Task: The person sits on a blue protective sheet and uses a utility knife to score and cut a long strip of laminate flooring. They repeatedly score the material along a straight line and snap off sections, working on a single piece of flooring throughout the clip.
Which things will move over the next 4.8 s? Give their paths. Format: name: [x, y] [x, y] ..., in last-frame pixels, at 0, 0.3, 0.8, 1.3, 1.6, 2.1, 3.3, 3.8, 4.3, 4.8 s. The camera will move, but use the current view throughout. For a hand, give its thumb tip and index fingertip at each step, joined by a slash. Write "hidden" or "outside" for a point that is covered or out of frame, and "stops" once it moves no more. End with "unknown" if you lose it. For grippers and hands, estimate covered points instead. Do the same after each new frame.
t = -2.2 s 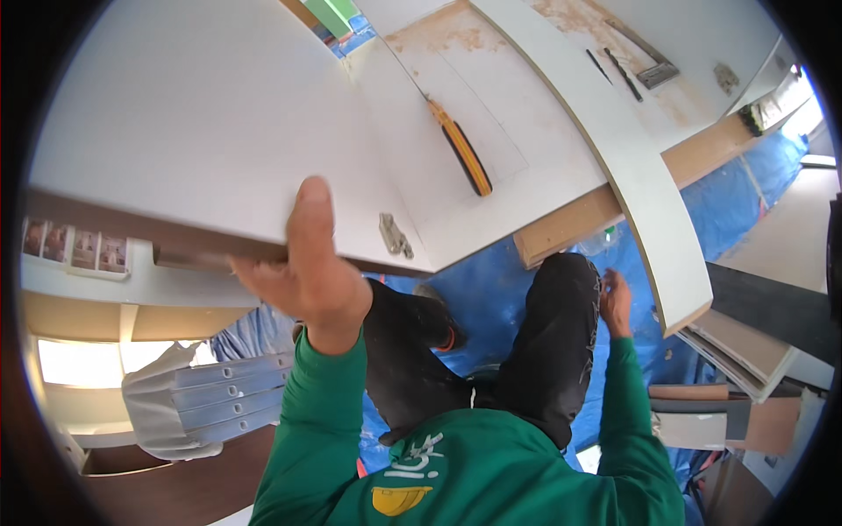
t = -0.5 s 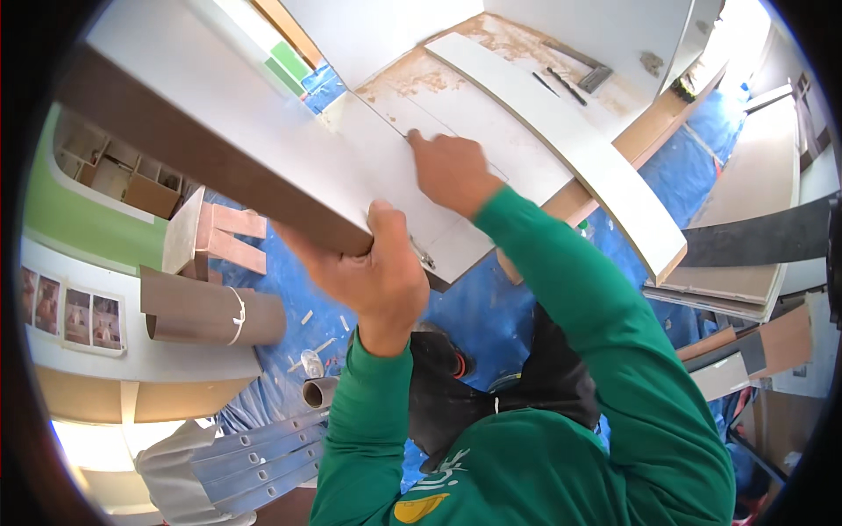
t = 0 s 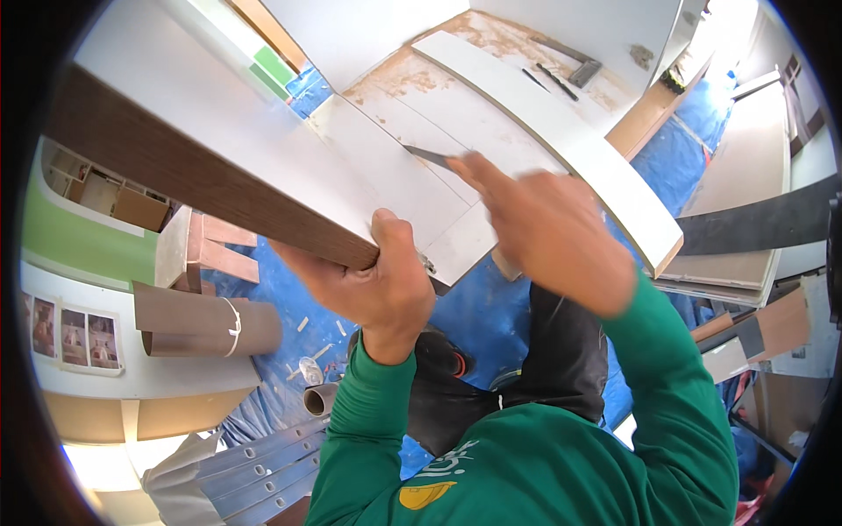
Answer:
hand saw with orange and black handle: [450, 163] [420, 137] [429, 144] [440, 152] [443, 155] [428, 127] [427, 130] [437, 147] [450, 168] [501, 206]
left hand: [377, 210]/[280, 183] [391, 190]/[290, 147] [400, 186]/[290, 142] [385, 203]/[279, 173] [377, 204]/[269, 178] [388, 197]/[280, 166] [392, 189]/[287, 148] [398, 191]/[291, 147] [384, 201]/[280, 165] [375, 202]/[268, 166]
right hand: [498, 200]/[472, 160] [444, 148]/[431, 129] [447, 147]/[430, 119] [476, 183]/[451, 147] [482, 190]/[457, 151] [452, 157]/[436, 130] [448, 148]/[431, 122] [451, 151]/[435, 124] [495, 203]/[471, 162] [538, 242]/[507, 195]

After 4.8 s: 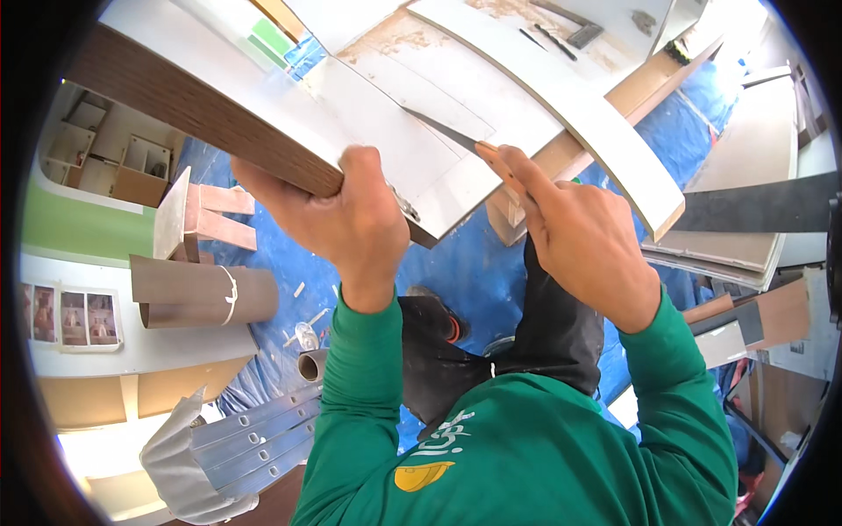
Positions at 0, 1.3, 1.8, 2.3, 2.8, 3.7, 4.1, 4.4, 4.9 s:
hand saw with orange and black handle: [482, 150] [433, 114] [481, 147] hidden hidden hidden hidden hidden [408, 106]
left hand: [348, 144]/[247, 118] [356, 141]/[252, 115] [355, 151]/[250, 123] [430, 130]/[300, 87] [399, 219]/[391, 213] [452, 233]/[457, 230] [477, 228]/[469, 217] [462, 236]/[454, 223] [437, 281]/[426, 267]
right hand: [526, 193]/[492, 145] [477, 147]/[452, 109] [520, 190]/[495, 140] [428, 112]/[422, 93] [473, 87]/[458, 62] [505, 56]/[502, 43] [514, 90]/[514, 80] [456, 109]/[461, 101] [412, 108]/[428, 112]

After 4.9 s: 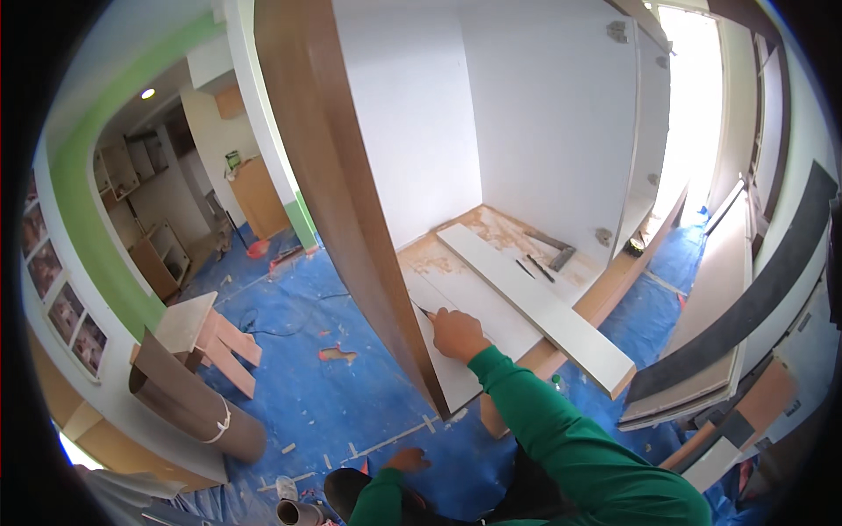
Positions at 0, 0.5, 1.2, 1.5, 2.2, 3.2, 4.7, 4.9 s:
hand saw with orange and black handle: [432, 317] [444, 319] [447, 326] [448, 328] [450, 330] [451, 327] hidden hidden
left hand: [433, 462]/[422, 451] [460, 479]/[451, 469] [458, 485]/[447, 476] [458, 486]/[448, 477] [489, 525]/[487, 525] [490, 525]/[488, 521] [412, 375]/[436, 380] [416, 375]/[440, 377]
right hand: [435, 319]/[445, 323] [452, 335]/[457, 324] [451, 345]/[455, 322] [451, 346]/[455, 322] [449, 346]/[454, 325] [451, 343]/[456, 321] [472, 338]/[469, 319] [481, 335]/[478, 317]

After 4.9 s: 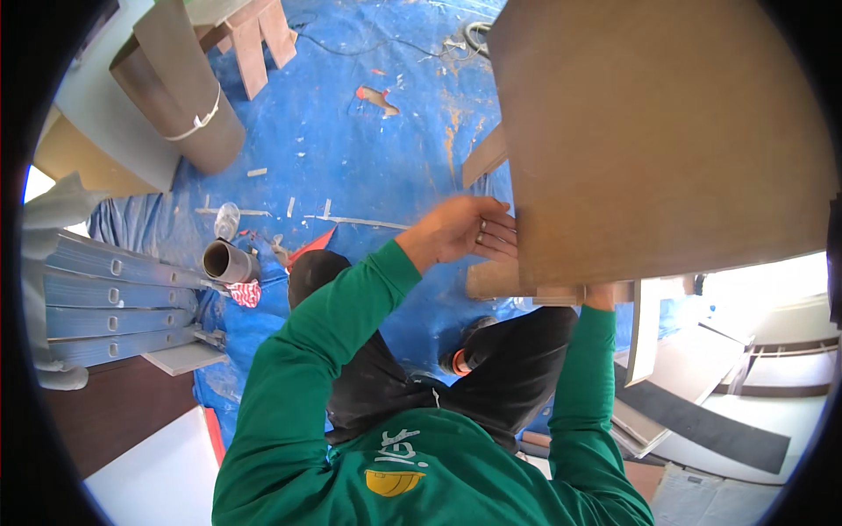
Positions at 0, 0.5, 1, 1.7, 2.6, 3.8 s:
hand saw with orange and black handle: hidden hidden hidden [608, 267] [588, 167] [588, 191]
left hand: [504, 203]/[516, 224] [506, 198]/[535, 189] [512, 248]/[519, 234] [523, 252]/[509, 202] [528, 260]/[521, 191] [528, 256]/[523, 187]
right hand: [587, 223]/[596, 204] [607, 241]/[612, 226] [571, 201]/[573, 188] [605, 298]/[609, 297] [582, 201]/[576, 201] [586, 222]/[582, 206]

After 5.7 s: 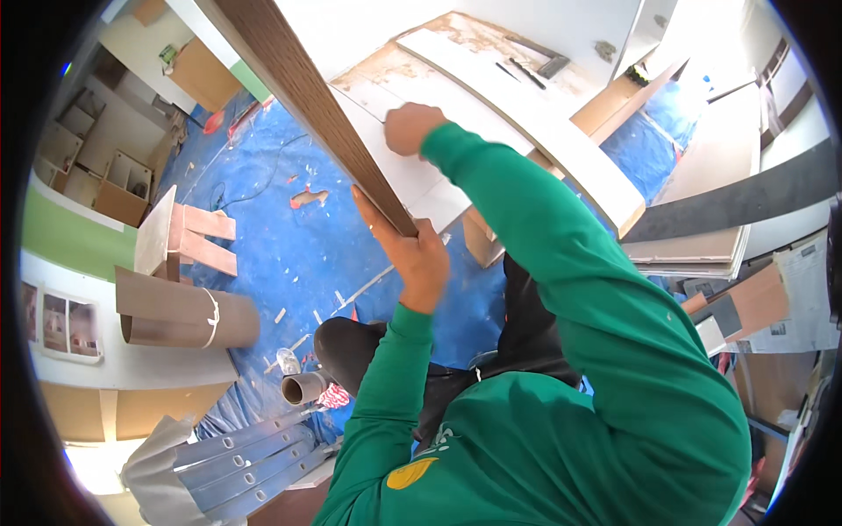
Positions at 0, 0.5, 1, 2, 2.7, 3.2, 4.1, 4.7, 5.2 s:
hand saw with orange and black handle: hidden [402, 134] [418, 147] [382, 134] [407, 152] [387, 131] [458, 182] [468, 185] [440, 175]
left hand: [414, 221]/[356, 190] [410, 221]/[353, 202] [407, 238]/[349, 209] [409, 221]/[348, 197] [404, 225]/[345, 201] [409, 224]/[351, 197] [399, 233]/[345, 213] stops
right hand: [401, 133]/[405, 139] [424, 152]/[415, 145] [442, 155]/[463, 162] [408, 143]/[409, 148] [436, 162]/[430, 157] [411, 145]/[410, 151] [483, 200]/[472, 181] [503, 208]/[487, 180] [463, 191]/[467, 182]

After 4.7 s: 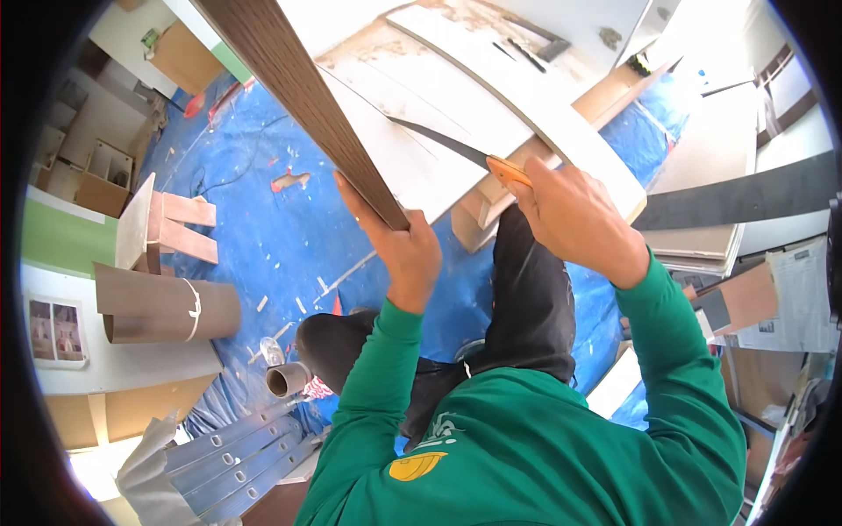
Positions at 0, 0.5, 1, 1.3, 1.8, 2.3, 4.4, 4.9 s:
hand saw with orange and black handle: [492, 163] [458, 148] [401, 109] [456, 146] [490, 165] [420, 123] [398, 172] [398, 172]
right hand: [518, 192]/[503, 160] [477, 169]/[481, 160] [430, 132]/[420, 127] [485, 167]/[475, 154] [511, 189]/[499, 172] [410, 114]/[415, 126] [721, 474]/[752, 399] [698, 443]/[721, 362]

